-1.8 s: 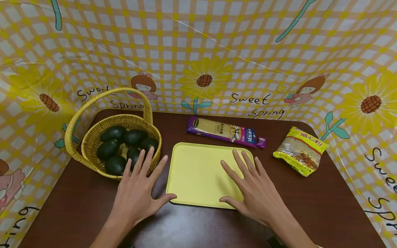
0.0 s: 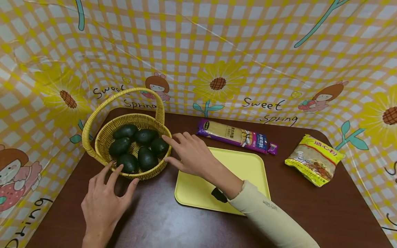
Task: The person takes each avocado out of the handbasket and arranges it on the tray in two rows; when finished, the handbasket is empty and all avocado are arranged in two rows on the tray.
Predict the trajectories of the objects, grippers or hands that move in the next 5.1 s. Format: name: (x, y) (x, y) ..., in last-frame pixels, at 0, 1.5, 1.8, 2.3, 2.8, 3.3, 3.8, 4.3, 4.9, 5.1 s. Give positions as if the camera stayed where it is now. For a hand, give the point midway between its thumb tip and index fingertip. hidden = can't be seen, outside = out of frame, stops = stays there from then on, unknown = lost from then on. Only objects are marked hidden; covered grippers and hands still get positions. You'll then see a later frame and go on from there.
dark green avocado: (159, 146) (159, 146) (159, 146) (156, 145) (156, 144) (155, 142) (158, 139) (163, 138) (166, 139) (171, 140)
right hand: (175, 147) (166, 145) (165, 146) (164, 148) (164, 148) (164, 144) (165, 141) (169, 140) (173, 141) (176, 142)

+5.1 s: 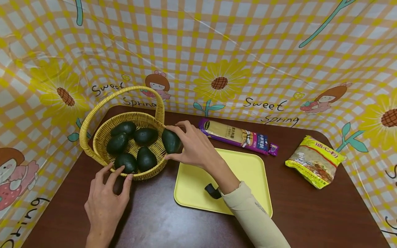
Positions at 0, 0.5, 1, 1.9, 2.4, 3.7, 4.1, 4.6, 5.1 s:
dark green avocado: (171, 141) (180, 144) (184, 147) (190, 152) (191, 155) (192, 155) (193, 154) stops
right hand: (177, 142) (186, 145) (189, 149) (195, 154) (196, 156) (197, 157) (197, 156) (196, 155) (191, 154)

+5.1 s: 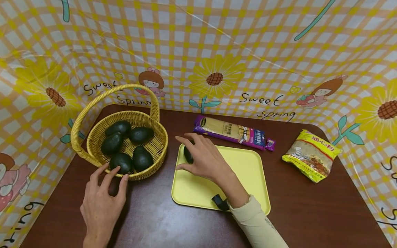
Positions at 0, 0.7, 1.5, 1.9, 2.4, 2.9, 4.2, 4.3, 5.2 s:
right hand: (187, 152) (174, 150) (159, 151) (153, 153) (146, 155) (144, 157) (150, 157) (150, 157) (154, 155)

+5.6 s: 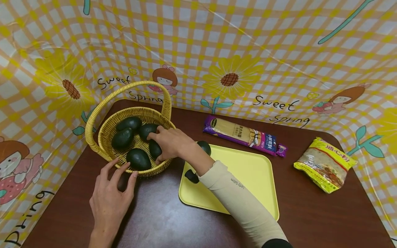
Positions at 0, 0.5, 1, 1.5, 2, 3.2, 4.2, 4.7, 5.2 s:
dark green avocado: (155, 149) (156, 147) (157, 145) (160, 146) (162, 146) (172, 150) (185, 152) (193, 153) (200, 153)
right hand: (163, 151) (163, 148) (164, 147) (166, 146) (167, 145) (177, 150) (191, 153) (197, 153) (204, 153)

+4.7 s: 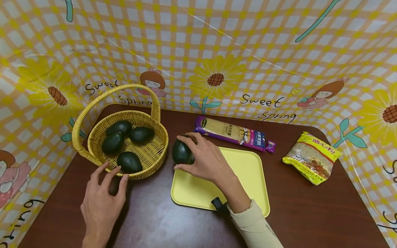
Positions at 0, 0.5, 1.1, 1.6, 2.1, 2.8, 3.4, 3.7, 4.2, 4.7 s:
dark green avocado: (182, 152) (189, 152) (196, 151) (205, 148) (211, 148) (211, 151) (210, 154) (210, 155) (213, 155) (218, 154)
right hand: (187, 152) (194, 152) (203, 151) (211, 149) (216, 148) (216, 151) (215, 155) stops

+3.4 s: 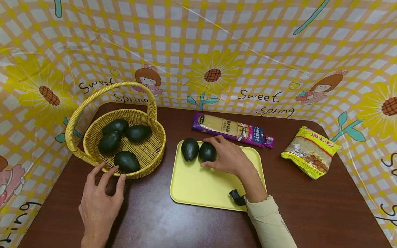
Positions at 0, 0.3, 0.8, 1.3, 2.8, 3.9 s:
dark green avocado: (208, 152) (208, 153) (211, 152) (216, 152) stops
right hand: (213, 153) (213, 153) (214, 153) (215, 153) (200, 148) (172, 152)

